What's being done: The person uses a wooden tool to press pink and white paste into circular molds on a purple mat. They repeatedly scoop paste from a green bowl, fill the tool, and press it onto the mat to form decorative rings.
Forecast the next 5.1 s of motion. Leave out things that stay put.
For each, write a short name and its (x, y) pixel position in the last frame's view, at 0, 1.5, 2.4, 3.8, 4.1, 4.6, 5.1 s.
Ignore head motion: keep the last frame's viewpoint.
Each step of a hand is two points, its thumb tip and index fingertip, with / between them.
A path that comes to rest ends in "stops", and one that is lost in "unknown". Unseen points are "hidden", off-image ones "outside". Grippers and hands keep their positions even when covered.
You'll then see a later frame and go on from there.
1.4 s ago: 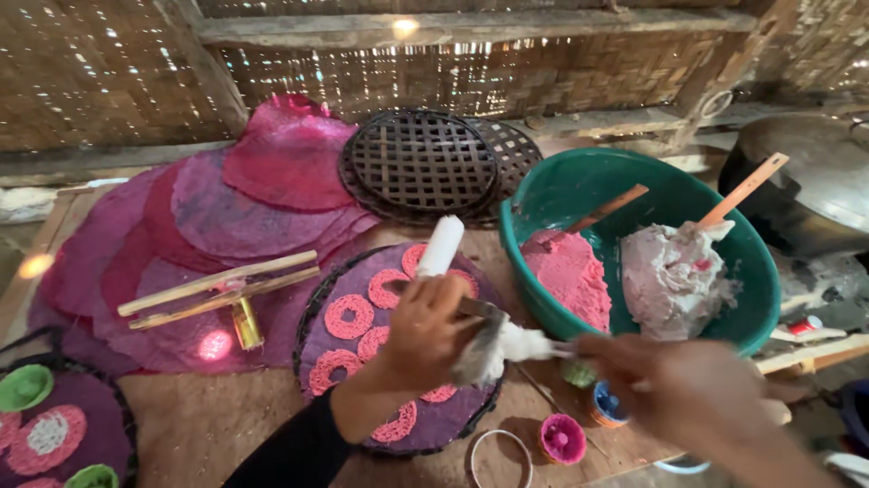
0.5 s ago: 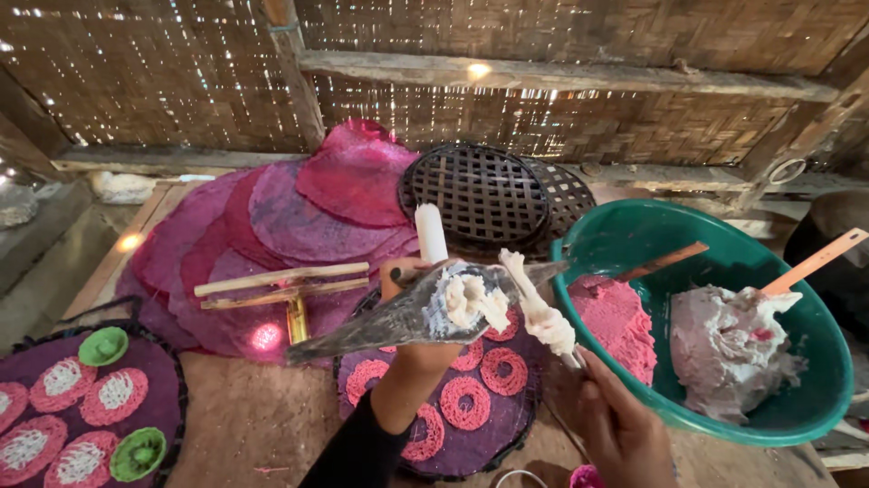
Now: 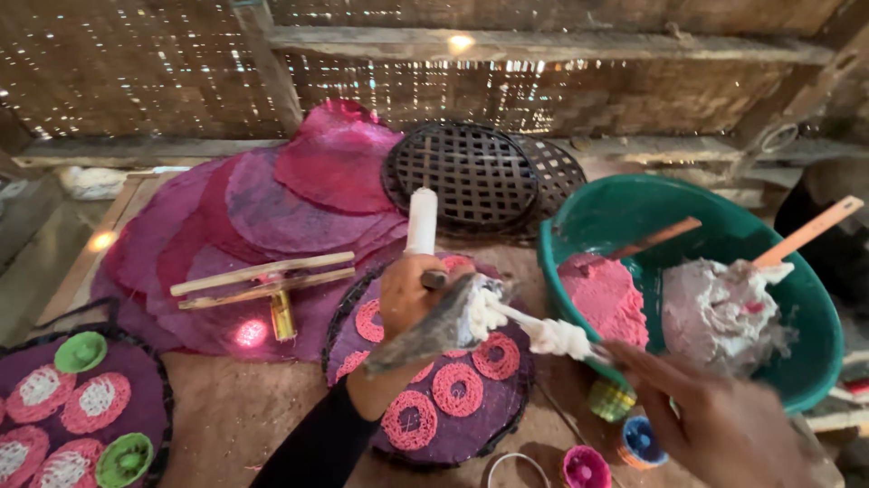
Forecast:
dark wooden dough press body with cylinder: (448, 323) (441, 289) (462, 294) (386, 434) (410, 484) (450, 416) (407, 415)
wooden press handle with white plunger: (422, 237) (423, 222) (437, 218) (510, 386) (453, 451) (476, 367) (430, 385)
dough-covered metal spoon: (550, 335) (521, 320) (623, 326) hidden hidden hidden hidden
left hand: (478, 273)/(459, 269) (480, 280)/(444, 245) (456, 266)/(432, 252) (424, 451)/(409, 425) outside/(424, 484) (279, 381)/(337, 325) (293, 337)/(315, 351)
right hand: (635, 388)/(610, 341) (559, 378)/(554, 344) (694, 399)/(673, 383) (502, 430)/(505, 354) outside/(466, 407) (533, 411)/(507, 434) (496, 394)/(500, 429)

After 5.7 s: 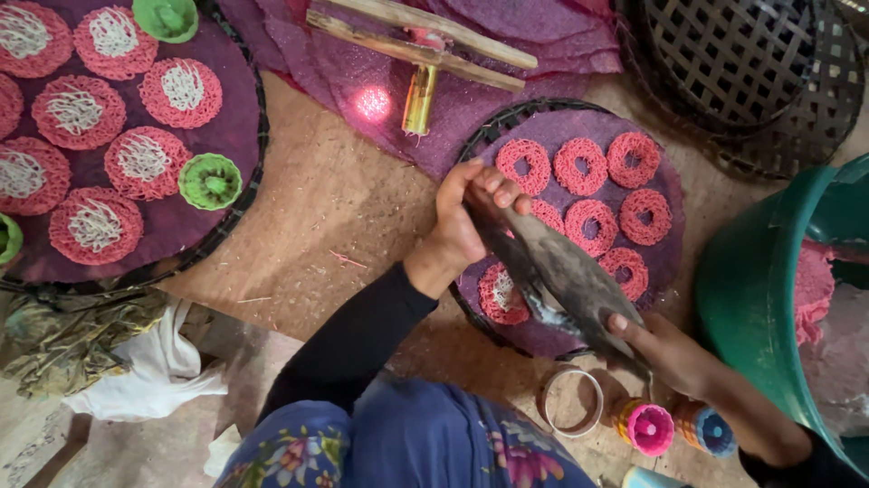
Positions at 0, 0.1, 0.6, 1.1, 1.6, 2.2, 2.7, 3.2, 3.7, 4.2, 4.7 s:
dark wooden dough press body with cylinder: (540, 289) (535, 281) (500, 237) (504, 221) (570, 235) (577, 184) (555, 155) (611, 176) (624, 296) (633, 291) (749, 158)
wooden press handle with white plunger: (570, 275) (563, 268) (526, 210) (526, 199) (596, 215) (606, 169) (575, 132) (654, 166) (650, 283) (673, 298) (807, 149)
left hand: (473, 154)/(476, 185) (475, 139)/(474, 178) (412, 83)/(428, 123) (417, 73)/(429, 112) (516, 78)/(518, 112) (521, 29)/(525, 74) outside/(500, 42) outside/(593, 47) (616, 159)/(610, 192) (646, 148)/(667, 166) (473, 315)/(443, 263)
right hand: (614, 318)/(605, 341) (618, 313)/(607, 319) (586, 238)/(566, 263) (587, 227)/(576, 265) (644, 242)/(622, 283) (654, 212)/(632, 235) (626, 165)/(613, 212) (695, 211)/(664, 226) (687, 324)/(658, 370) (698, 363)/(667, 347) (756, 219)/(731, 207)

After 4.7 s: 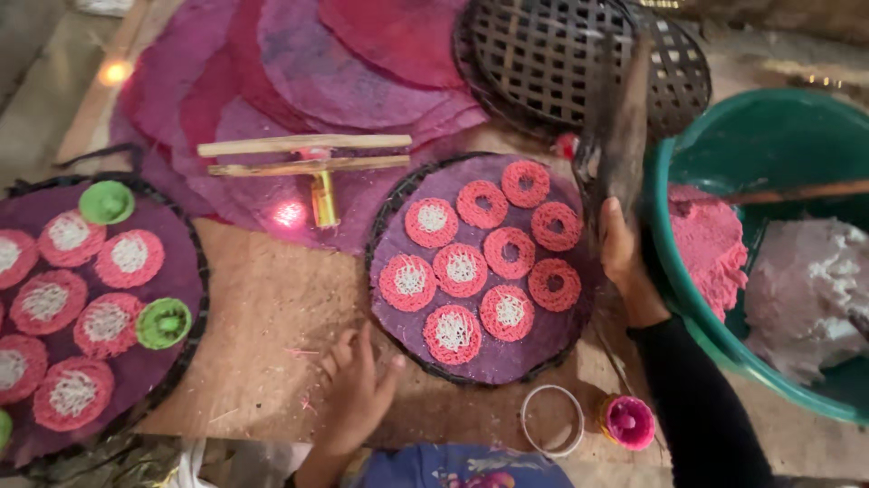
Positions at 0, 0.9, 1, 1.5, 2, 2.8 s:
dark wooden dough press body with cylinder: (589, 156) (606, 310) (582, 327) (525, 313) (513, 288) (506, 271)
wooden press handle with white plunger: (625, 136) (654, 321) (630, 329) (563, 299) (519, 267) (513, 256)
round woven tray with purple mat and pink rings: (482, 268) (468, 284) stops
left hand: (400, 359)/(363, 321) (372, 230)/(368, 229) (380, 225)/(366, 219) (458, 188)/(506, 182) (423, 181)/(431, 216) (427, 179)/(428, 211)
right hand: (615, 200)/(599, 197) (599, 381)/(570, 386) (582, 391)/(554, 391) (614, 378)/(576, 368) (570, 283)/(570, 326) (553, 278)/(579, 305)

